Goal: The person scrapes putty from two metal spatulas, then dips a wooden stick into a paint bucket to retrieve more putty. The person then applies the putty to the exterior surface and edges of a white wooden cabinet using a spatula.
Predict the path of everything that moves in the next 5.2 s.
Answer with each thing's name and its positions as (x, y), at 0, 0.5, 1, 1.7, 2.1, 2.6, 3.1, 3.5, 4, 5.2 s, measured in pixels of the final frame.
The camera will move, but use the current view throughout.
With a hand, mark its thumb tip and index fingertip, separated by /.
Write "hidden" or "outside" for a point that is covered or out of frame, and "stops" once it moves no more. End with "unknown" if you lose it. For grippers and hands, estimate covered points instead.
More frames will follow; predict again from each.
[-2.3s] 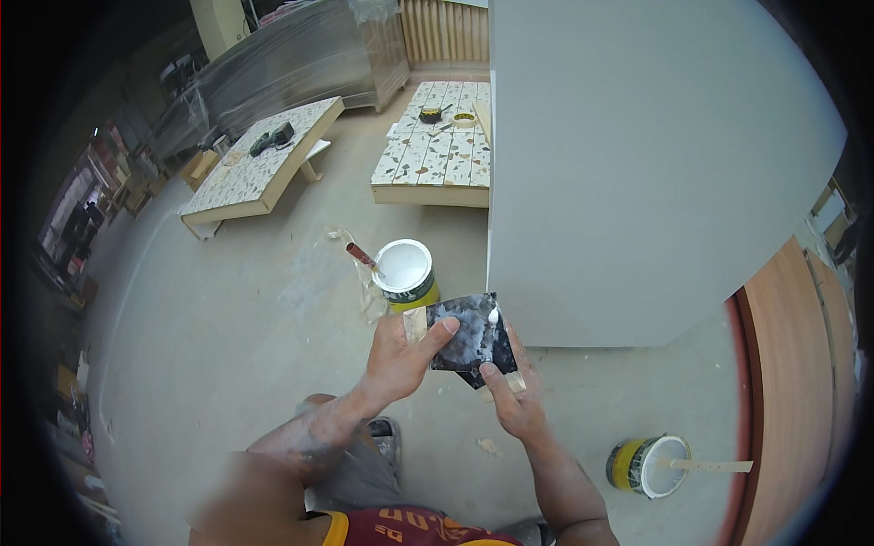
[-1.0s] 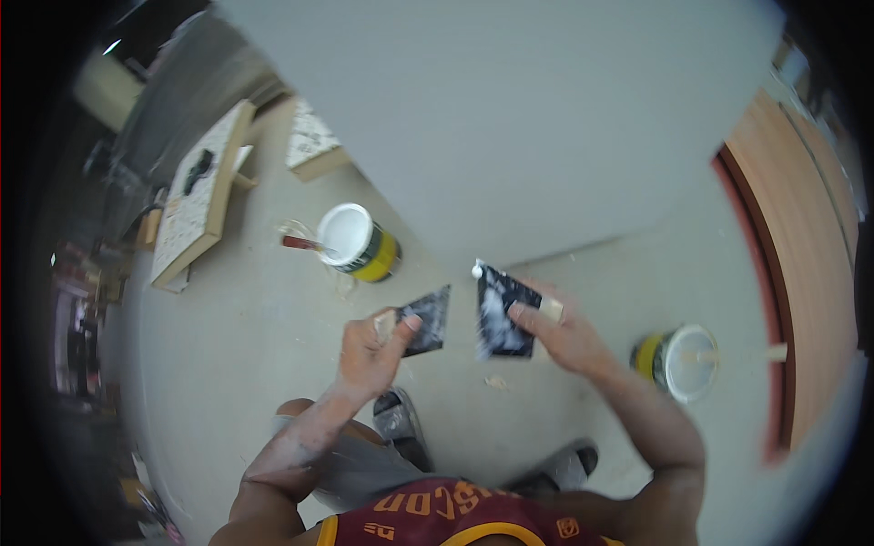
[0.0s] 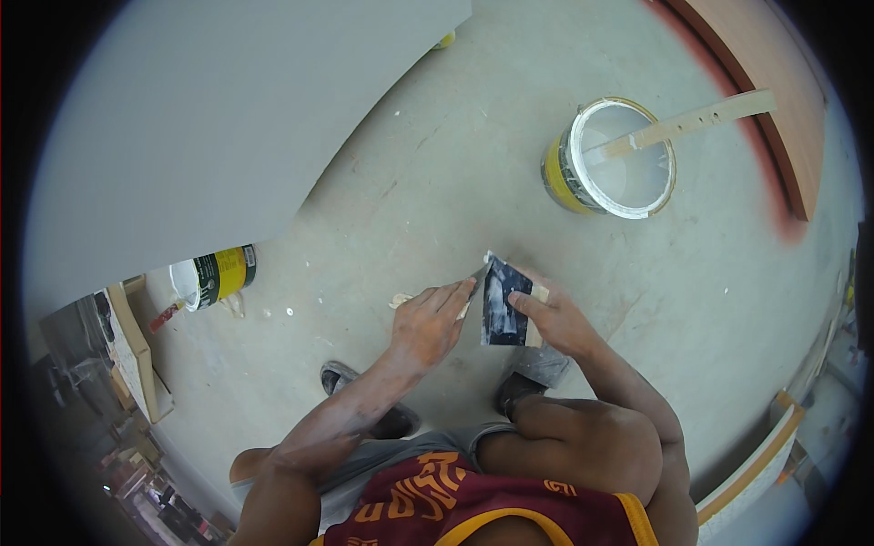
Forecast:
small grey metal spatula: (463, 307) (438, 282) (439, 282) (430, 301) (438, 311) (464, 223) (498, 264) (515, 277) (461, 253) (465, 246)
wide dark metal spatula: (508, 303) (502, 283) (504, 267) (462, 270) (493, 258) (542, 291) (540, 304) (547, 308) (530, 268) (549, 243)
left hand: (458, 312)/(469, 279) (429, 272)/(434, 277) (426, 264)/(437, 266) (445, 288)/(457, 300) (443, 277)/(454, 304) (436, 202)/(452, 209) (485, 242)/(481, 249) (509, 263)/(503, 270) (442, 239)/(451, 246) (450, 241)/(463, 236)
right hand: (513, 297)/(501, 272) (517, 294)/(509, 268) (516, 280)/(506, 250) (476, 306)/(437, 285) (496, 273)/(484, 238) (525, 283)/(520, 294) (518, 291)/(508, 301) (514, 267)/(494, 268) (538, 249)/(522, 258) (538, 258)/(538, 224)

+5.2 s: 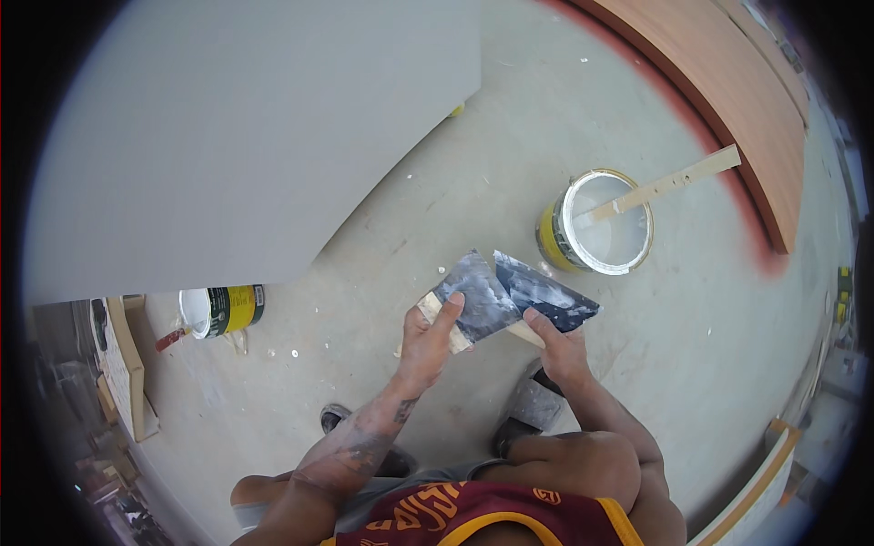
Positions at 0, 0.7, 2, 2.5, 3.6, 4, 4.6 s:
small grey metal spatula: (471, 300) (476, 308) (476, 323) (462, 313) (483, 333) (440, 303) (460, 342)
wide dark metal spatula: (544, 299) (538, 316) (520, 324) (517, 313) (496, 362) (511, 341) (500, 339)
left hand: (459, 296)/(470, 292) (469, 302)/(478, 300) (477, 322)/(480, 321) (458, 305)/(466, 303) (480, 335)/(478, 339) (434, 301)/(440, 295) (472, 347)/(467, 341)
right hand: (533, 311)/(534, 283) (519, 323)/(517, 289) (510, 340)/(504, 318) (507, 337)/(506, 316) (496, 364)/(490, 344) (519, 341)/(519, 330) (509, 333)/(505, 326)

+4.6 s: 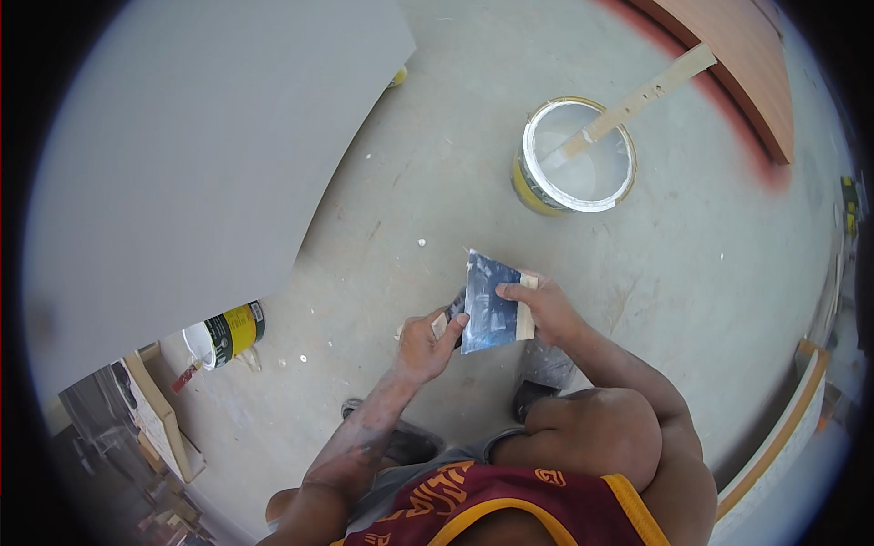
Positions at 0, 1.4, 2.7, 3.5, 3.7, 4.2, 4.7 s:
small grey metal spatula: (451, 315) (462, 301) (458, 298) (447, 299) (443, 296) (429, 285) (447, 287)
wide dark metal spatula: (494, 303) (504, 305) (498, 319) (511, 274) (530, 286) (671, 200) (661, 202)
long wooden stick: (625, 109) (625, 109) (625, 109) (625, 109) (625, 109) (625, 109) (665, 125)
left hand: (463, 319)/(459, 312) (458, 300)/(459, 287) (456, 295)/(462, 291) (441, 298)/(445, 293) (437, 293)/(441, 288) (421, 277)/(429, 276) (440, 282)/(446, 281)
right hand: (502, 295)/(498, 288) (510, 298)/(493, 278) (498, 299)/(488, 265) (525, 262)/(525, 245) (545, 265)/(544, 258) (666, 125)/(665, 119) (645, 126)/(645, 121)

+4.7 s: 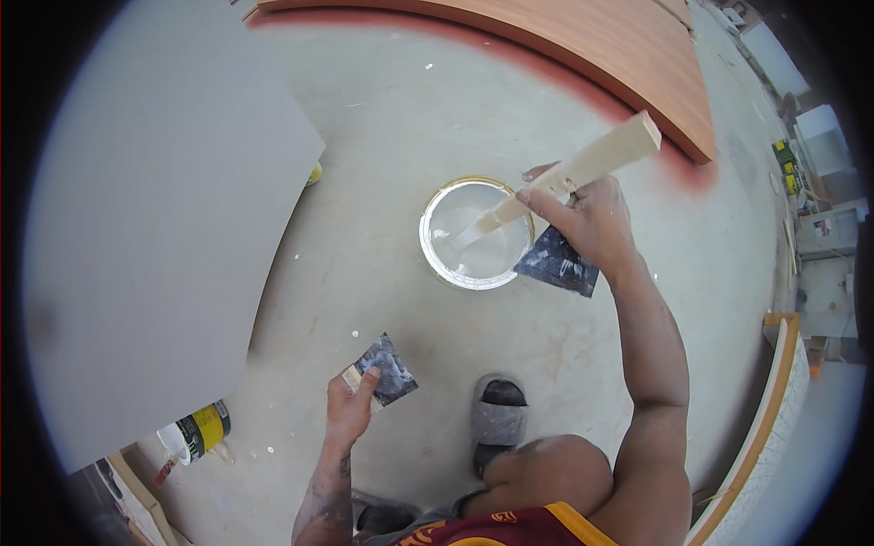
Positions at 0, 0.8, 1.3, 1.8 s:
small grey metal spatula: (382, 373) (383, 358) (369, 285) (448, 227)
wide dark metal spatula: (560, 262) (552, 277) (642, 290) (740, 339)
long wooden stick: (553, 186) (554, 210) (601, 219) (669, 215)
left hand: (374, 370)/(381, 367) (369, 351)/(378, 352) (343, 273)/(362, 280) (427, 203)/(444, 222)
right hand: (531, 194)/(536, 185) (546, 200)/(540, 209) (646, 202)/(633, 210) (808, 234)/(773, 199)

